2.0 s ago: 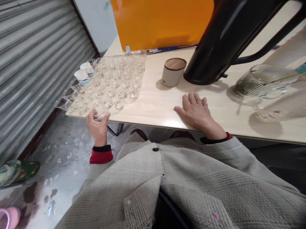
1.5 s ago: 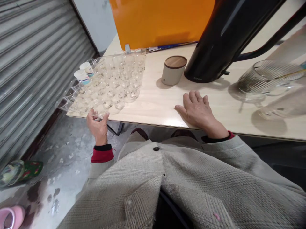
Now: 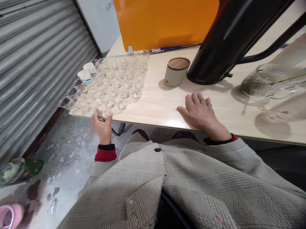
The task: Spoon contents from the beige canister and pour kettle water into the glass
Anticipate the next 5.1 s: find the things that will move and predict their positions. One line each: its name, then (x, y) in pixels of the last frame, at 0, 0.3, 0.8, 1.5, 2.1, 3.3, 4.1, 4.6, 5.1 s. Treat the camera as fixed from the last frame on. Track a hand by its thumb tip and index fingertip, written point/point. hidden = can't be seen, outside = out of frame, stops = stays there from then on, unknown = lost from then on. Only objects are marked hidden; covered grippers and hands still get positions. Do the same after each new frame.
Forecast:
clear plastic cup: (103, 114) (104, 114) (104, 115) (110, 113) (109, 114) (109, 114) (119, 114) (113, 114) (127, 113)
left hand: (111, 112)/(98, 109) (111, 112)/(98, 109) (113, 115)/(100, 111) (117, 115)/(106, 110) (117, 113)/(104, 110) (116, 114)/(104, 110) (126, 118)/(114, 111) (120, 115)/(107, 111) (134, 114)/(122, 107)

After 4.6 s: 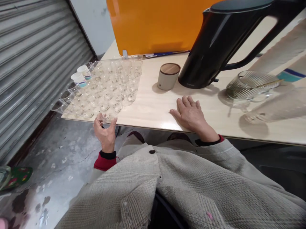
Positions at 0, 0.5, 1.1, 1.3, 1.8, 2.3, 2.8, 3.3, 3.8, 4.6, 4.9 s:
clear plastic cup: (107, 118) (121, 116) (128, 112) (128, 113) (128, 107) stops
clear plastic cup: hidden hidden hidden hidden hidden hidden (296, 99) (294, 99) outside (162, 95) (163, 94)
left hand: (114, 119)/(102, 114) (128, 117)/(116, 110) (134, 114)/(122, 105) (131, 116)/(123, 109) (128, 119)/(122, 112) (128, 118)/(123, 111) (149, 115)/(148, 107) (160, 111)/(160, 104) (159, 111)/(159, 105) (155, 114)/(155, 109) (155, 114)/(155, 109)
right hand: (170, 110)/(175, 101) (171, 110)/(176, 100) (146, 114)/(147, 102) (132, 116)/(136, 105) (131, 110)/(134, 104) (134, 111)/(139, 100) outside (305, 100)/(291, 103) outside (166, 95)/(162, 101) (168, 94)/(165, 100)

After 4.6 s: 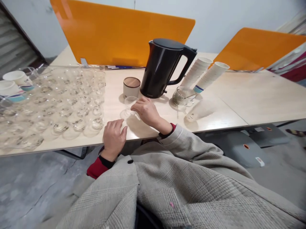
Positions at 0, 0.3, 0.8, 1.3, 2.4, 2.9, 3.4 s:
clear plastic cup: (129, 108) (130, 107) (132, 103) stops
beige canister: (131, 90) (131, 90) (131, 90) (131, 90) (133, 123) (134, 123) (137, 121)
round wooden lid: (132, 82) (132, 82) (132, 82) (130, 81) (137, 115) (142, 109) (160, 113)
left hand: (126, 126)/(125, 121) (126, 126)/(125, 121) (126, 126)/(125, 121) (127, 126)/(125, 120) (142, 129)/(129, 110) (143, 129)/(130, 112) (144, 128)/(128, 113)
right hand: (133, 108)/(130, 113) (134, 106)/(132, 111) (133, 85)/(135, 75) (126, 88)/(128, 77) (127, 128)/(129, 105) (133, 114)/(131, 101) (151, 117)/(156, 107)

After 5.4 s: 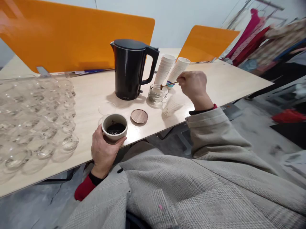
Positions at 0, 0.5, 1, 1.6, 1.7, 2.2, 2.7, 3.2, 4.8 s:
long gold spoon: hidden (134, 110) (121, 126) (119, 126) (117, 125) (119, 123) (120, 119) (123, 104) (157, 93)

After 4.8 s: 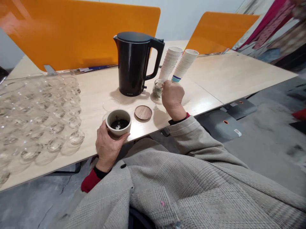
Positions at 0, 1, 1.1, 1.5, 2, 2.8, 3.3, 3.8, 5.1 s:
beige canister: (119, 125) (120, 125) (120, 125) (122, 127) (117, 131) (128, 97) (105, 90) (103, 93) (105, 93)
round wooden lid: (143, 113) (140, 116) (141, 116) (139, 111) (116, 124) (134, 87) (102, 80) (101, 86) (103, 85)
long gold spoon: (161, 88) (173, 88) stops
left hand: (126, 132)/(107, 118) (128, 132)/(107, 119) (128, 133)/(107, 120) (130, 134)/(109, 121) (127, 132)/(110, 121) (128, 139)/(121, 129) (128, 140)/(123, 132) stops
right hand: (163, 83)/(161, 88) (136, 119)/(138, 108) (136, 120)/(138, 109) (133, 118)/(132, 101) (111, 133)/(108, 115) (125, 100)/(122, 71) (96, 88)/(98, 78) (97, 94)/(95, 82) (154, 49)/(155, 50)

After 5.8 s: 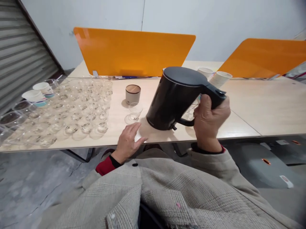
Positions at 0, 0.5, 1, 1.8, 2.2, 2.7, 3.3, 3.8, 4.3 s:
black electric kettle: (171, 93) (182, 111) (176, 113) (172, 113) (169, 113) (168, 112) (169, 111) (176, 107) hidden

